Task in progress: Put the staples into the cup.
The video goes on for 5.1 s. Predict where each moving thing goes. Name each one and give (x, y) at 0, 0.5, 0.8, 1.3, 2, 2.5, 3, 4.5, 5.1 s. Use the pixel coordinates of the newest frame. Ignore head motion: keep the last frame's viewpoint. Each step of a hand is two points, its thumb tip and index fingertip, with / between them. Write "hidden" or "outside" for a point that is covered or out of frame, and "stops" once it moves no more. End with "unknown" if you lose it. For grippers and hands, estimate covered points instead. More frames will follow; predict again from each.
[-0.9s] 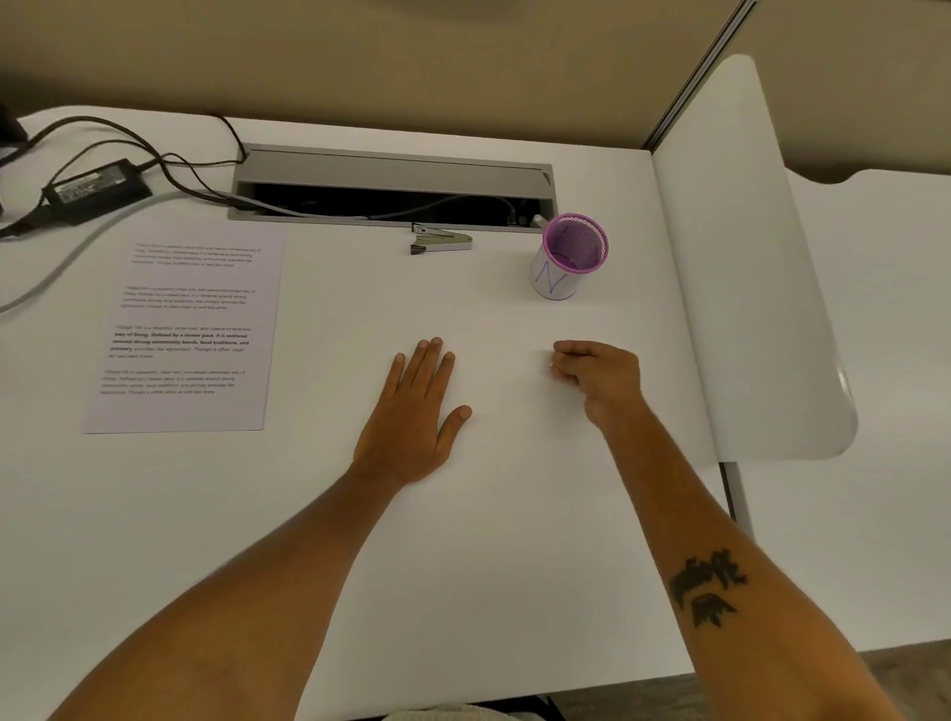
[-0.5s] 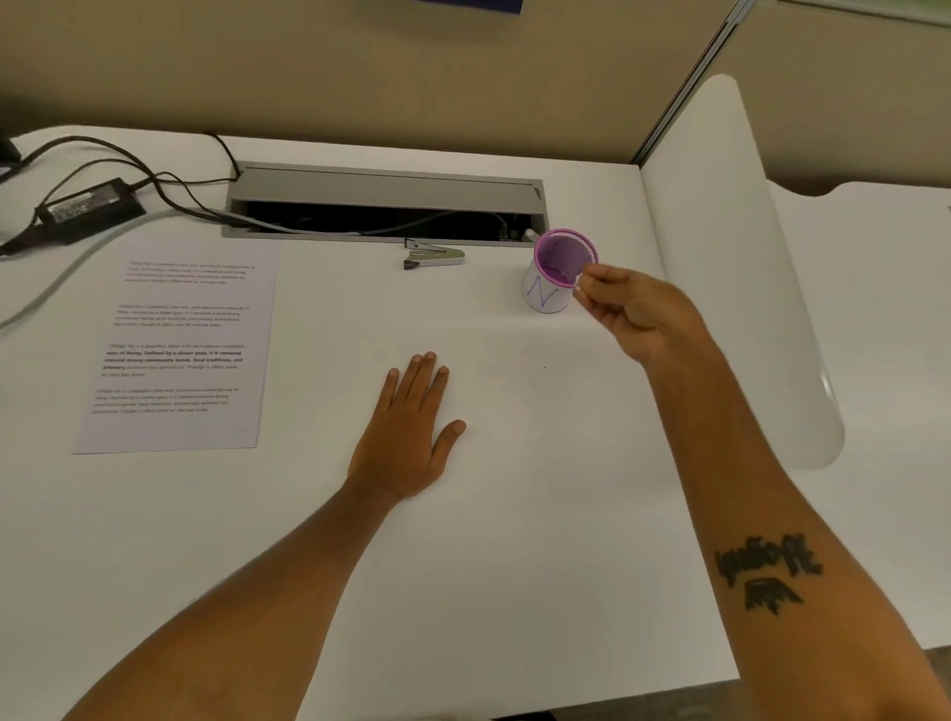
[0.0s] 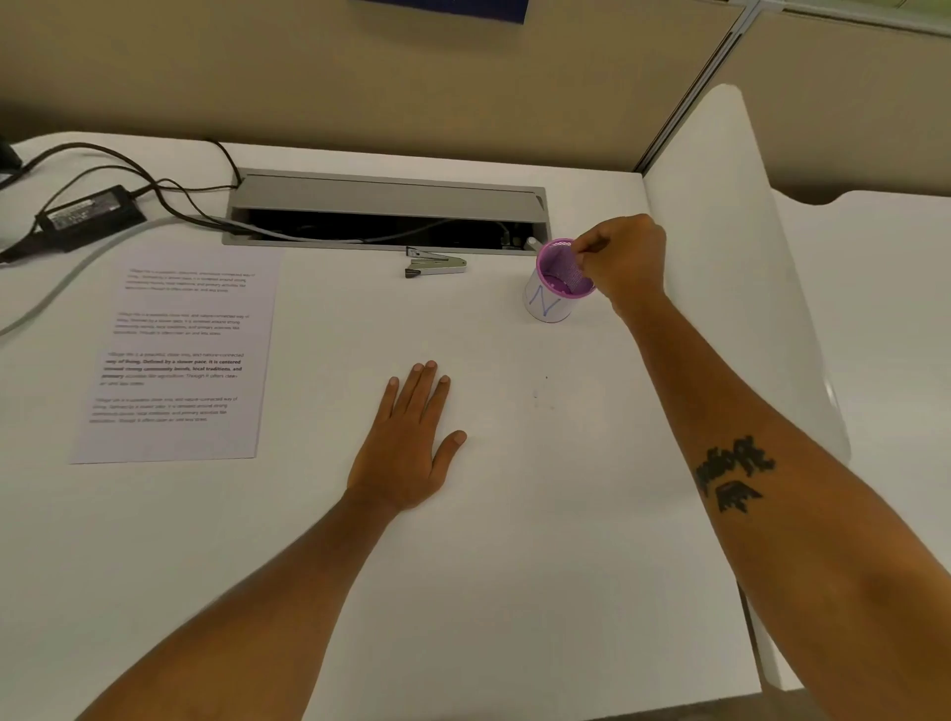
small metal staples: (536, 398) (536, 398) (536, 398) (537, 400) (538, 401) (544, 394) (525, 401) (577, 257) (575, 253)
right hand: (578, 247)/(581, 245) (580, 255)/(583, 251) (564, 326)/(554, 312) (565, 423)/(540, 386) (562, 411)/(544, 397) (558, 401)/(550, 386) (544, 410)/(529, 405) (577, 258)/(581, 251) (581, 245)/(583, 241)

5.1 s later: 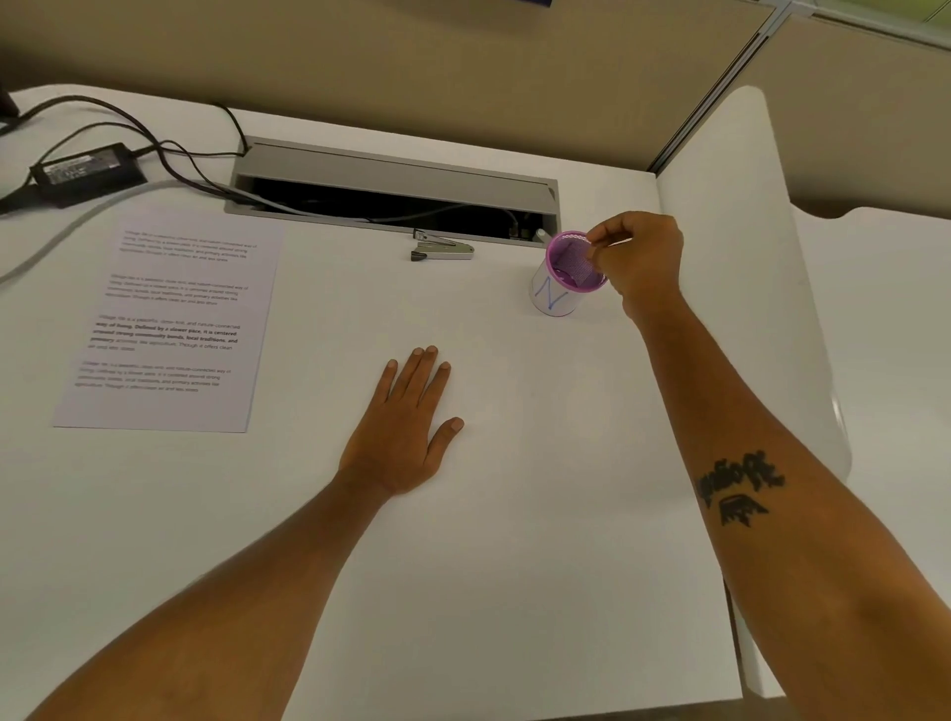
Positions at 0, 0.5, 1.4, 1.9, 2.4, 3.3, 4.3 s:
right hand: (593, 237)/(595, 234) (546, 374)/(543, 375) (542, 395)/(535, 401) (530, 413)/(537, 395) (560, 400)/(555, 388) (584, 247)/(589, 237) (606, 296)/(607, 277)

